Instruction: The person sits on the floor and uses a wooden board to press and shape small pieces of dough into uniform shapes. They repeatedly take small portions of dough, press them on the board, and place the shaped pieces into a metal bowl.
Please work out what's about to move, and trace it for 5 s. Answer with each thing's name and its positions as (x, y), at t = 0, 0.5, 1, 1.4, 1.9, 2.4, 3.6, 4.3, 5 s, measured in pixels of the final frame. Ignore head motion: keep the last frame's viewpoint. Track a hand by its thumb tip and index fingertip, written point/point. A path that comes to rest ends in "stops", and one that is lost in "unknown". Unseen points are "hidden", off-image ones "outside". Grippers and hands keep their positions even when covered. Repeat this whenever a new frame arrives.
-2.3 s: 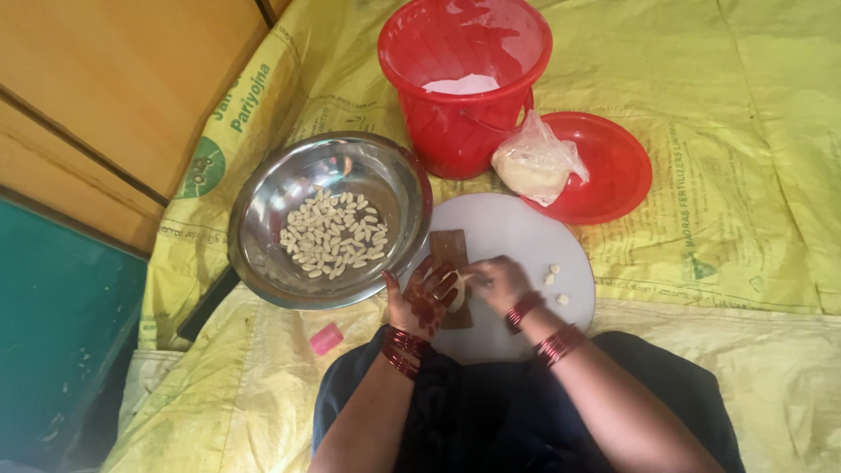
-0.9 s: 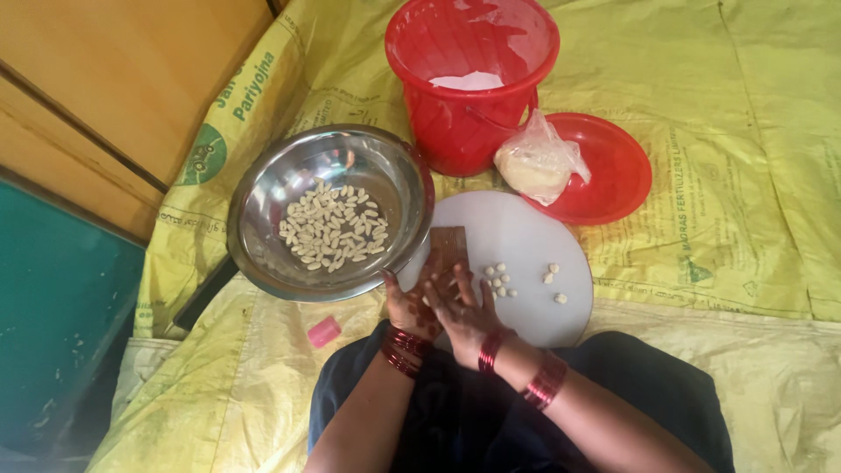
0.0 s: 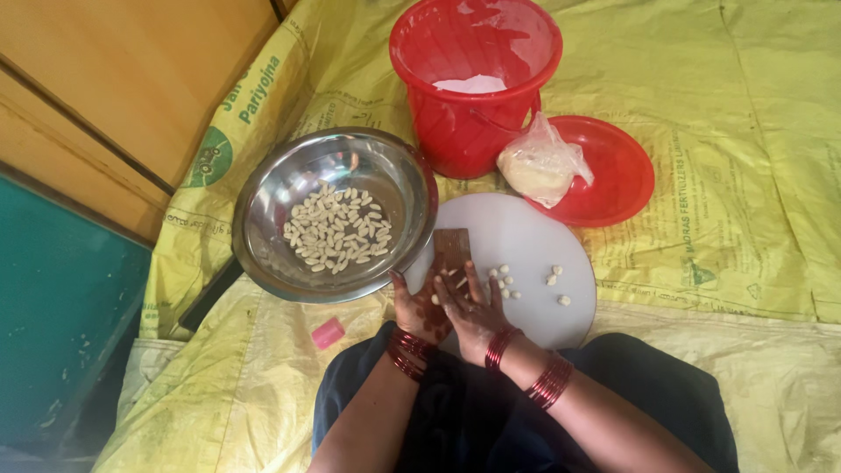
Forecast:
small dough ball: (435, 298) hidden hidden hidden (517, 284) hidden hidden hidden hidden
left hand: (384, 269)/(442, 254) (386, 268)/(444, 251) (386, 269)/(439, 251) (388, 271)/(448, 248) (377, 269)/(430, 253) (377, 268)/(430, 255) (365, 273)/(422, 248) (376, 269)/(438, 249) (385, 271)/(443, 254)
right hand: (465, 333)/(436, 278) (457, 336)/(427, 283) (452, 342)/(425, 291) (439, 322)/(426, 297) (522, 289)/(519, 282) (551, 279)/(548, 273) (454, 337)/(422, 290) (449, 350)/(419, 297) (436, 319)/(430, 282)

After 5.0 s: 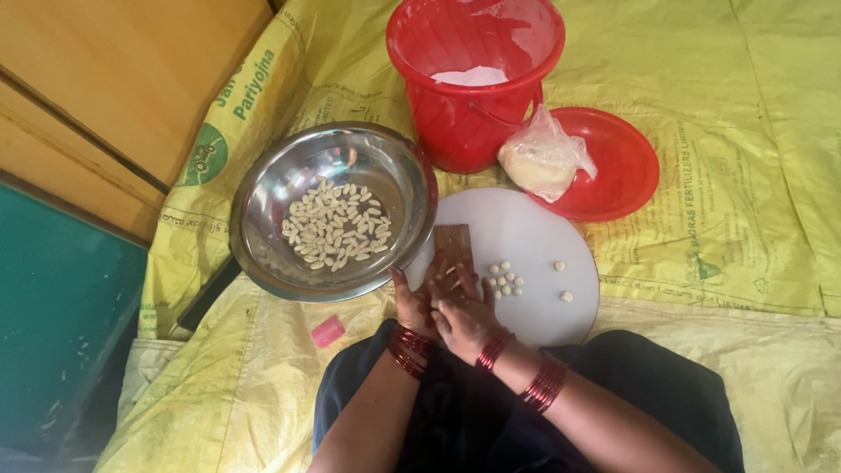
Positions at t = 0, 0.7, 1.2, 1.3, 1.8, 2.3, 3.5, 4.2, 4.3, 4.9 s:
small dough ball: (559, 265) (532, 265) (516, 264) (460, 277) (422, 299) (430, 301) hidden hidden (428, 309) (526, 283)
small dough ball: (566, 296) (566, 296) (566, 296) (566, 296) (566, 296) (566, 296) (566, 296) (566, 296) (566, 296) (508, 289)
left hand: (383, 267)/(443, 250) (379, 267)/(434, 249) (381, 266)/(437, 250) (381, 264)/(436, 248) (376, 269)/(437, 251) (379, 268)/(439, 251) (370, 269)/(421, 245) (376, 271)/(432, 247) stops
right hand: (436, 316)/(429, 278) (536, 271)/(519, 256) (513, 265)/(512, 258) (463, 281)/(467, 270) (447, 326)/(421, 277) (456, 332)/(433, 279) (461, 346)/(431, 293) (431, 319)/(418, 298) (435, 316)/(428, 305) (548, 274)/(547, 271)

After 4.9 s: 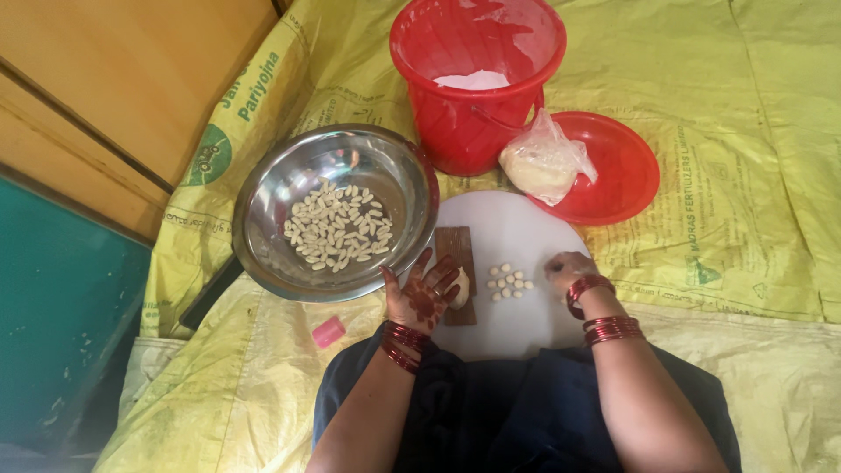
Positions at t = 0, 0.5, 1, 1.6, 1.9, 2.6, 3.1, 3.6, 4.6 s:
small dough ball: (508, 290) (465, 284) (425, 303) (419, 302) (413, 303) (434, 297) hidden hidden (508, 263)
left hand: (379, 264)/(431, 250) (387, 263)/(440, 248) (379, 269)/(443, 252) (385, 265)/(444, 252) (375, 265)/(428, 242) (381, 265)/(444, 249) (384, 269)/(446, 249) (376, 269)/(431, 249) (415, 261)/(428, 258)
right hand: (549, 275)/(548, 273) (468, 288)/(470, 281) (445, 325)/(425, 277) (442, 336)/(425, 278) (455, 337)/(424, 287) (459, 327)/(432, 274) (453, 339)/(426, 283) (448, 350)/(416, 298) (507, 271)/(505, 261)

